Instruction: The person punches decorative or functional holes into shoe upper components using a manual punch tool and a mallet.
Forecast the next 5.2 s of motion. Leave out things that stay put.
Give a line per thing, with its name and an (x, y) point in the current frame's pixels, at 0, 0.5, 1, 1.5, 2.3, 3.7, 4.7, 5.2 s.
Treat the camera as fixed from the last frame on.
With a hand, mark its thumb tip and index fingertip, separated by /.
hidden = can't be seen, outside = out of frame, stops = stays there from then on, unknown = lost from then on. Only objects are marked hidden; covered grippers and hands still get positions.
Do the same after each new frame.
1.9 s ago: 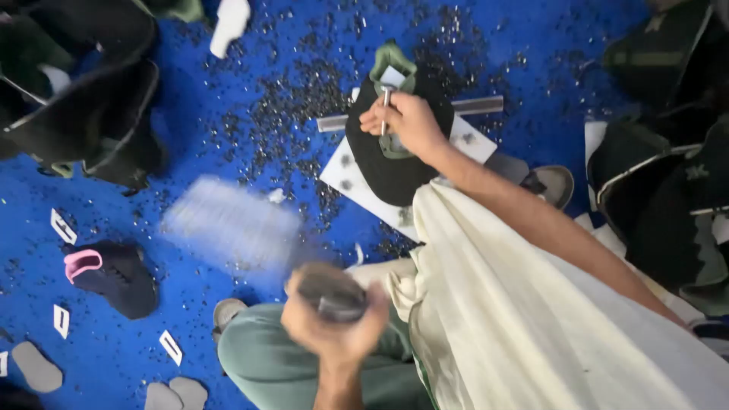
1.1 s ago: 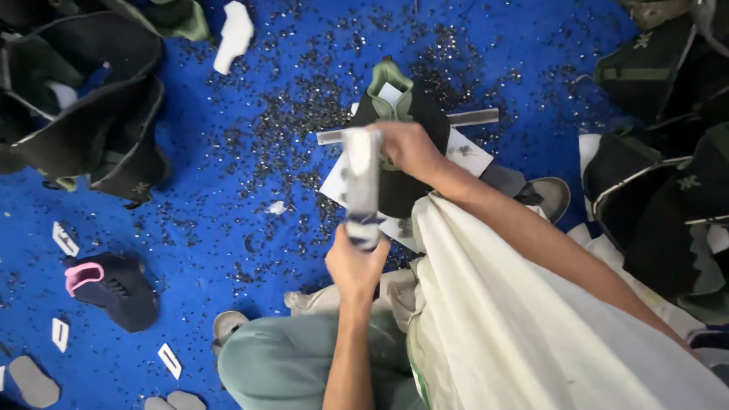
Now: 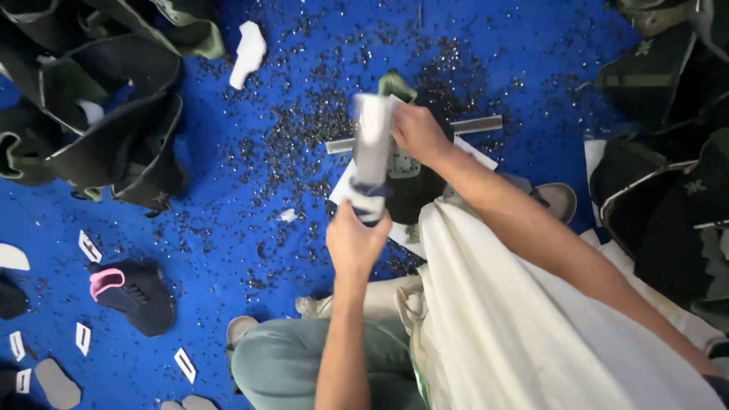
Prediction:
flat metal bar mallet with wrapped handle: (370, 165) (235, 354) (366, 243) (363, 287) (363, 287) (367, 276) (365, 218) (336, 316)
slim steel hole punch: (402, 87) (406, 90) (465, 83) (619, 104) hidden (409, 136) (421, 113) (406, 150)
black shoe upper with green trim: (404, 157) (404, 157) (404, 157) (406, 136) hidden hidden hidden hidden
black shoe upper with green trim: hidden hidden hidden hidden (386, 171) (389, 141) stops
left hand: (383, 218)/(363, 206) (367, 303)/(318, 298) (384, 288)/(361, 280) (364, 161)/(339, 150) (350, 173)/(343, 165) (375, 319)/(349, 281) (391, 264)/(368, 254) (384, 264)/(367, 248)
right hand: (385, 120)/(379, 105) (402, 82)/(396, 92) (482, 76)/(464, 83) (595, 106)/(600, 83) (431, 166)/(438, 120) (400, 137)/(393, 133) (411, 118)/(409, 127) (403, 150)/(387, 139)

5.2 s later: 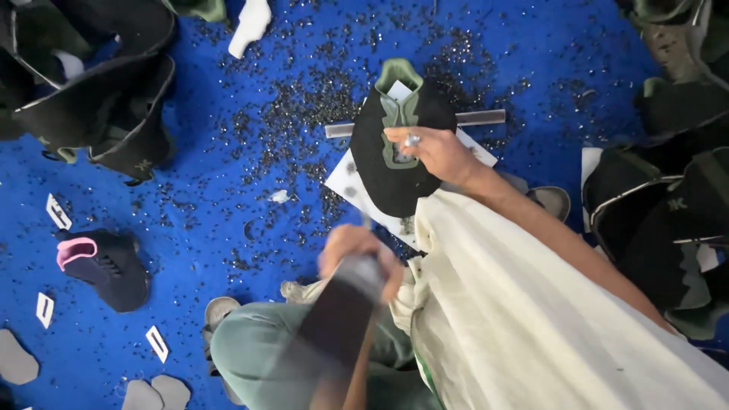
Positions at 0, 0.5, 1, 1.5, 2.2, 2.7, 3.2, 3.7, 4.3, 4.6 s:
flat metal bar mallet with wrapped handle: (336, 325) (311, 343) (301, 362) (227, 344) (286, 262) (359, 210) (370, 192) (354, 200) (365, 172) (214, 352)
slim steel hole punch: (410, 143) (411, 108) (407, 91) (413, 74) (381, 132) (390, 128) (384, 132) (378, 137) (389, 100) (392, 80)
left hand: (386, 267)/(370, 250) (371, 265)/(331, 256) (375, 269)/(326, 263) (370, 263)/(328, 257) (366, 300)/(329, 300) (378, 251)/(355, 241) (380, 238)/(356, 227) (374, 226)/(355, 222) (382, 222)/(357, 211) (369, 267)/(313, 266)
right hand: (407, 143)/(391, 130) (404, 117)/(395, 115) (401, 91)/(395, 95) (407, 64)/(402, 70) (372, 132)/(366, 134) (385, 128)/(374, 125) (379, 135)/(370, 130) (380, 129)/(373, 123) (381, 104)/(375, 99) (387, 73)/(381, 76)

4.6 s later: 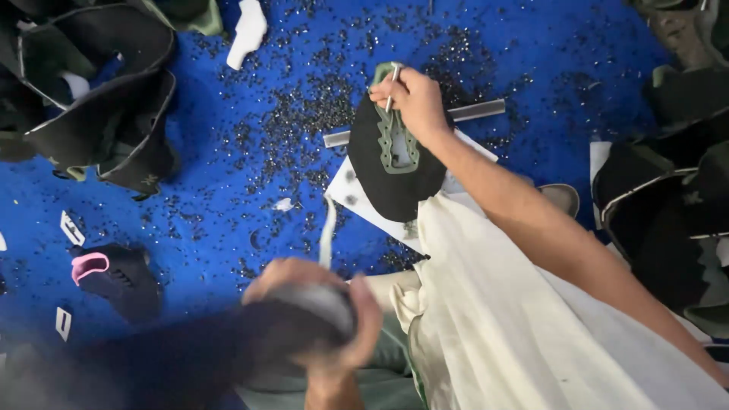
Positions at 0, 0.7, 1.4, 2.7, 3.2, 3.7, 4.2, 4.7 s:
flat metal bar mallet with wrapped handle: (216, 347) (372, 288) (372, 288) (372, 288) (372, 288) (372, 288) (369, 270) (348, 267)
slim steel hole punch: (392, 88) (480, 118) hidden hidden hidden (492, 144) (424, 127) (421, 131)
black shoe upper with green trim: hidden hidden outside (390, 140) (392, 145) (402, 145) (412, 137) (412, 137)
left hand: (365, 268)/(312, 268) (350, 223)/(322, 198) (362, 207)/(366, 197) (374, 208)/(394, 167) (407, 222)/(399, 191) (374, 165)/(346, 149) (392, 312)/(352, 273) (387, 319)/(335, 261)
right hand: (386, 82)/(382, 85) (499, 98)/(476, 99) outside (446, 175)/(416, 153) (441, 178)/(426, 167) (481, 140)/(478, 135) (418, 131)/(412, 133) (418, 134)/(405, 132)

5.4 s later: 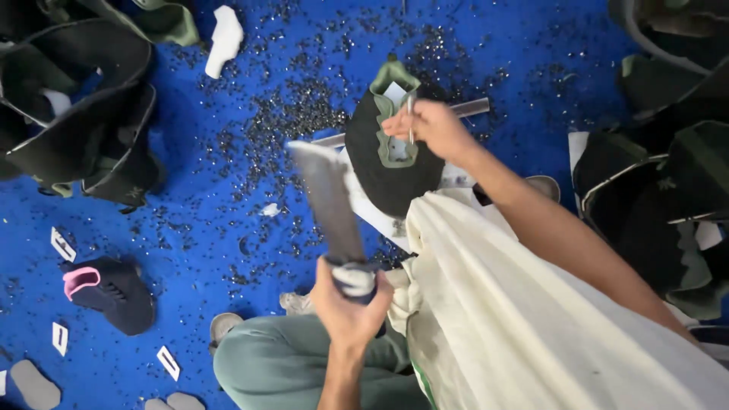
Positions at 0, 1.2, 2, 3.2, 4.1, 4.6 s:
flat metal bar mallet with wrapped handle: (336, 228) (336, 189) (286, 368) (317, 220) (363, 177) (354, 173)
slim steel hole punch: (410, 120) (413, 74) (402, 71) (382, 99) (375, 108) (371, 113)
left hand: (384, 272)/(356, 267) (380, 239)/(352, 232) (379, 262)/(334, 257) (364, 261)/(333, 253) (375, 225)/(348, 209) (371, 224)/(341, 212)
right hand: (407, 111)/(399, 118) (410, 73)/(400, 82) (397, 76)/(393, 78) (376, 101)/(368, 106) (368, 121)/(360, 118) (372, 112)/(364, 104)

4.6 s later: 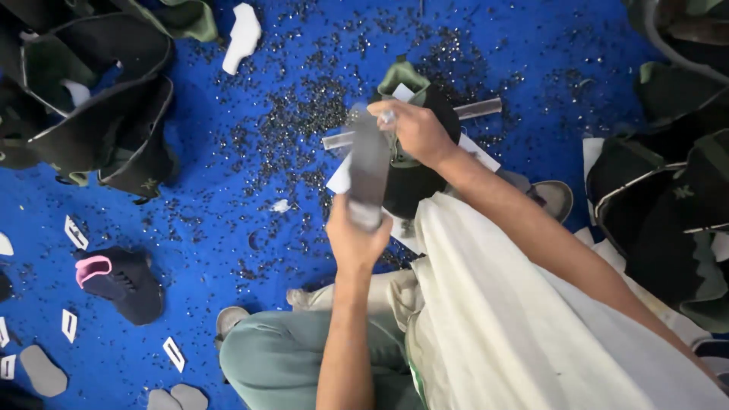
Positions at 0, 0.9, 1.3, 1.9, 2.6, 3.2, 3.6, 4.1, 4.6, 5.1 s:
flat metal bar mallet with wrapped handle: (368, 177) (361, 274) (367, 277) (367, 277) (367, 277) (367, 277) (367, 277) (370, 260) (288, 346) (332, 214)
slim steel hole punch: (387, 120) (474, 85) (587, 51) (446, 183) (451, 115) (475, 123) (506, 128) (417, 130) (413, 142) (419, 115)
black shoe upper with green trim: hidden hidden hidden (407, 120) (403, 122) (404, 136) (409, 135) stops
left hand: (384, 227)/(355, 215) (373, 323)/(335, 297) (375, 132)/(352, 125) (382, 126)/(355, 101) (368, 166)/(382, 147) (389, 193)/(385, 174) (371, 154)/(349, 125) (381, 302)/(351, 256) (368, 310)/(290, 265) (382, 261)/(354, 255)
right hand: (388, 118)/(380, 111) (481, 65)/(460, 73) (560, 53)/(556, 39) (453, 185)/(436, 169) (440, 109)/(423, 89) (470, 124)/(454, 108) (501, 125)/(494, 109) (411, 138)/(409, 139) (411, 147)/(396, 137) (412, 114)/(407, 116)

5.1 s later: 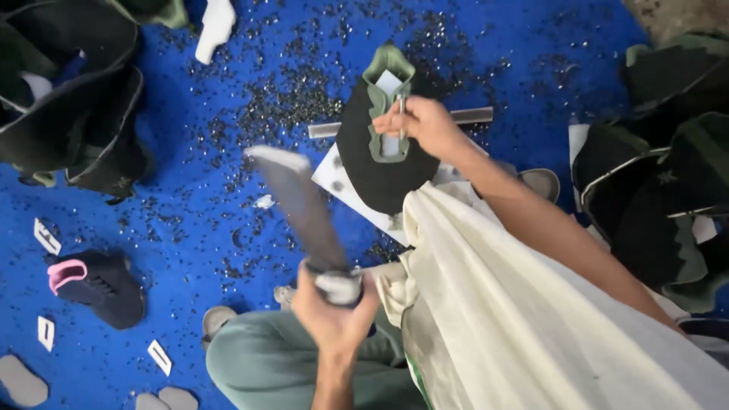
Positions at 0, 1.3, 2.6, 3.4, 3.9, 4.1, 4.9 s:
flat metal bar mallet with wrapped handle: (313, 228) (254, 235) (330, 234) (271, 263) (312, 220) (277, 404) (351, 196)
slim steel hole punch: (402, 118) (407, 91) (417, 86) (379, 113) (383, 100) (379, 107) (381, 101)
left hand: (366, 275)/(338, 269) (370, 270)/(334, 261) (370, 270)/(344, 269) (366, 288)/(325, 286) (364, 264)/(333, 258) (352, 316)/(315, 320) (373, 238)/(352, 225)
right hand: (395, 117)/(390, 119) (405, 82)/(399, 91) (412, 77)/(406, 84) (371, 113)/(366, 115) (377, 101)/(368, 106) (374, 107)/(366, 108) (372, 108)/(365, 99)

